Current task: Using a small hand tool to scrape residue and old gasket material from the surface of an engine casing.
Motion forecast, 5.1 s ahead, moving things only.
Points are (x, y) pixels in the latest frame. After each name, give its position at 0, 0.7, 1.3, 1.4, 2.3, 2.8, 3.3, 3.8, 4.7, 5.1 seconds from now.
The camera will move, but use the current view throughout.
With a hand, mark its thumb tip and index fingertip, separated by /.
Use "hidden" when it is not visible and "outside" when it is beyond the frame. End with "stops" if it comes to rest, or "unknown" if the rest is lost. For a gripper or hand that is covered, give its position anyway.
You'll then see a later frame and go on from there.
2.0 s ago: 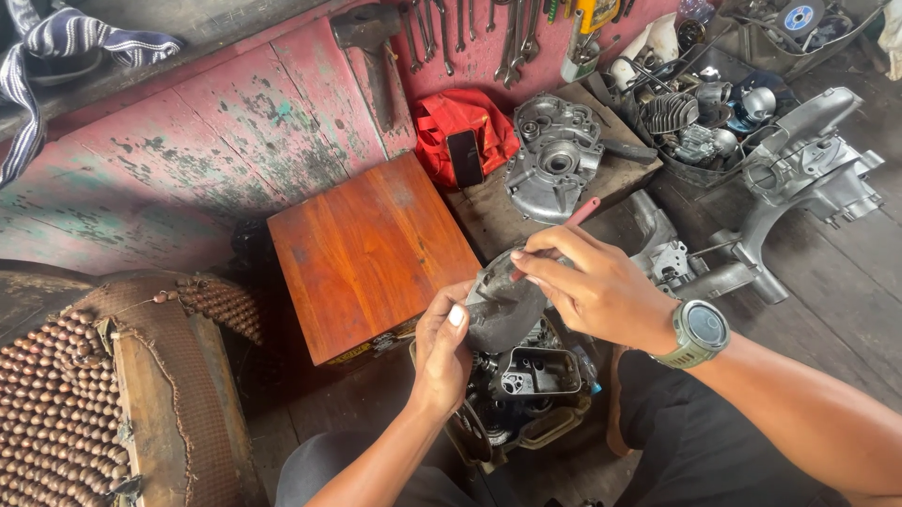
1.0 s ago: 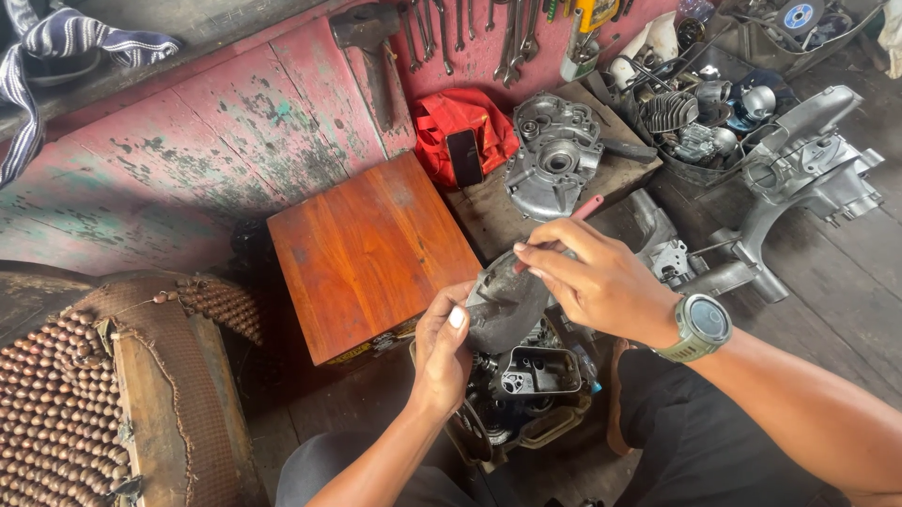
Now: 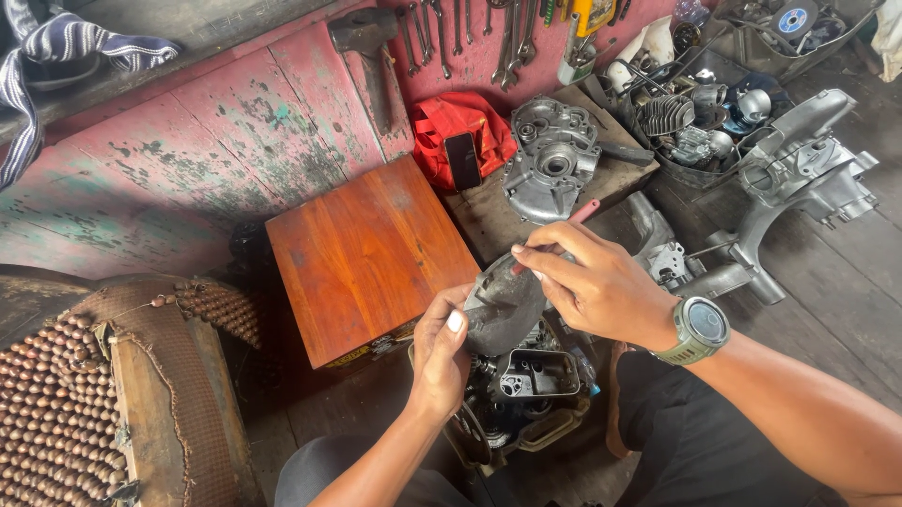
left hand: (458, 315)/(485, 288) (472, 325)/(489, 287) (482, 331)/(495, 290) stops

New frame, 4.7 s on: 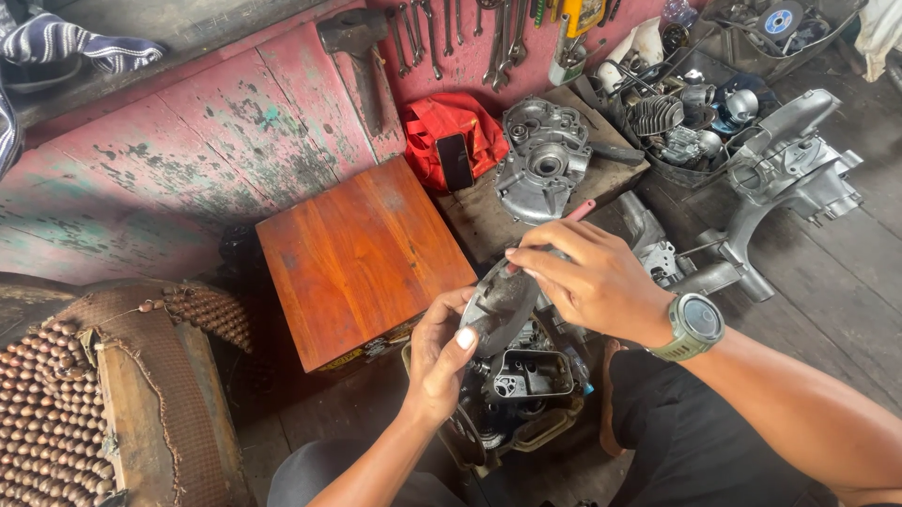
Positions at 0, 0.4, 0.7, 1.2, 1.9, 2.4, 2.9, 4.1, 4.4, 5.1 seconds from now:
round grey metal engine cover: (500, 306) (501, 301) (491, 282) (480, 288) (490, 305) (490, 301) (494, 300) (518, 318) (527, 310) (530, 312)
red-handled scraper tool: (554, 234) (555, 236) hidden hidden (548, 237) (527, 247) (539, 230) (565, 237) (577, 240) (580, 250)
left hand: (472, 334)/(485, 302) (471, 328)/(486, 295) (453, 322)/(469, 282) (439, 314)/(462, 275) (464, 323)/(477, 290) (468, 322)/(478, 287) (471, 324)/(485, 284) (503, 349)/(506, 295) (515, 339)/(513, 289) (530, 342)/(524, 288)

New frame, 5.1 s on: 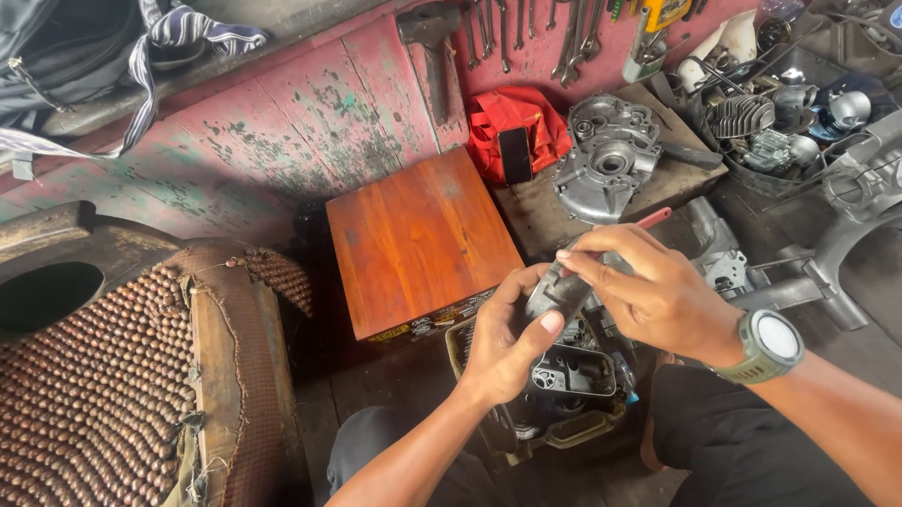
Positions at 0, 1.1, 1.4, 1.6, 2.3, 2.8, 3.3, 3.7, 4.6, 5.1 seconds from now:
round grey metal engine cover: (562, 293) (577, 278) (585, 273) (586, 272) (567, 274) (564, 283) (561, 275) (557, 275) (560, 272) (573, 263)
red-handled scraper tool: (620, 237) (645, 222) (656, 219) (660, 213) (637, 217) (623, 230) (638, 219) (629, 225) (627, 234) (642, 227)
left hand: (558, 319)/(560, 271) (577, 314)/(580, 263) (578, 306)/(588, 259) (578, 309)/(587, 264) (549, 309)/(562, 267) (548, 312)/(563, 270) (527, 306)/(549, 261) (530, 304)/(547, 257) (538, 299)/(551, 250) (558, 297)/(567, 244)
right hand: (593, 265)/(564, 259) (617, 245)/(595, 238) (630, 241)/(604, 227) (631, 242)/(604, 227) (610, 238)/(589, 222) (602, 253)/(579, 239) (604, 235)/(589, 217) (598, 236)/(580, 219) (595, 251)/(569, 237) (614, 241)/(590, 225)

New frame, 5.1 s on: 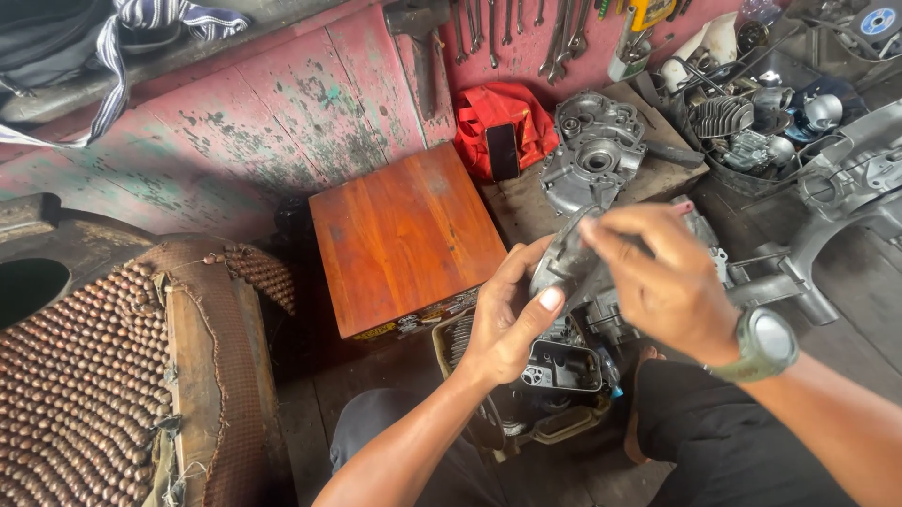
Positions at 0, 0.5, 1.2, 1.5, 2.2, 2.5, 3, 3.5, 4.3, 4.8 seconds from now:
round grey metal engine cover: (569, 261) (574, 259) (556, 274) (556, 280) (560, 283) (561, 279) (560, 278) (572, 272) stops
red-handled scraper tool: (638, 224) (652, 213) (624, 221) (618, 228) (628, 224) (633, 216) (623, 227) (643, 224) (645, 217) (646, 217)
left hand: (555, 295)/(562, 241) (556, 294)/(565, 243) (543, 312)/(555, 258) (552, 315)/(562, 259) (553, 316)/(564, 258) (553, 316)/(563, 259) (544, 307)/(555, 252) (552, 308)/(562, 249) (567, 314)/(569, 252) (556, 307)/(565, 259)
right hand: (609, 238)/(587, 221) (620, 232)/(596, 217) (590, 243)/(571, 228) (592, 251)/(575, 237) (594, 252)/(576, 241) (599, 242)/(577, 229) (595, 242)/(580, 232) (614, 233)/(589, 220) (611, 229)/(588, 225) (610, 236)/(583, 219)

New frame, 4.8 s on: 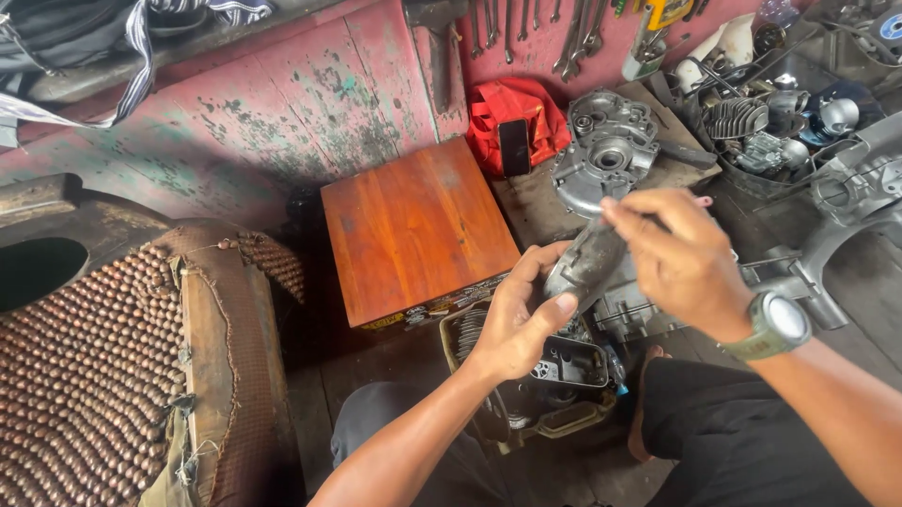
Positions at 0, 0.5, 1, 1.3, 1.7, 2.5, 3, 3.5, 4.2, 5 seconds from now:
round grey metal engine cover: (586, 263) (574, 266) (576, 264) (576, 264) (581, 262) (576, 268) (580, 263) (582, 256) stops
red-handled scraper tool: (661, 210) (647, 219) (646, 217) (642, 219) (655, 210) (647, 221) (649, 216) (656, 208) (640, 227) (650, 212)
left hand: (570, 295)/(579, 250) (562, 297)/(572, 250) (558, 298)/(571, 250) (566, 299)/(572, 250) (557, 301)/(570, 255) (553, 295)/(568, 250) (555, 292)/(569, 249) (551, 290)/(564, 243) (537, 269)/(557, 234) (538, 267)/(561, 229)
right hand: (624, 229)/(599, 210) (624, 229)/(595, 218) (624, 229)/(606, 211) (623, 230)/(600, 213) (633, 219)/(613, 205) (627, 228)/(604, 215) (624, 229)/(606, 210) (629, 221)/(611, 204) (603, 240)/(590, 223) (631, 222)/(600, 209)

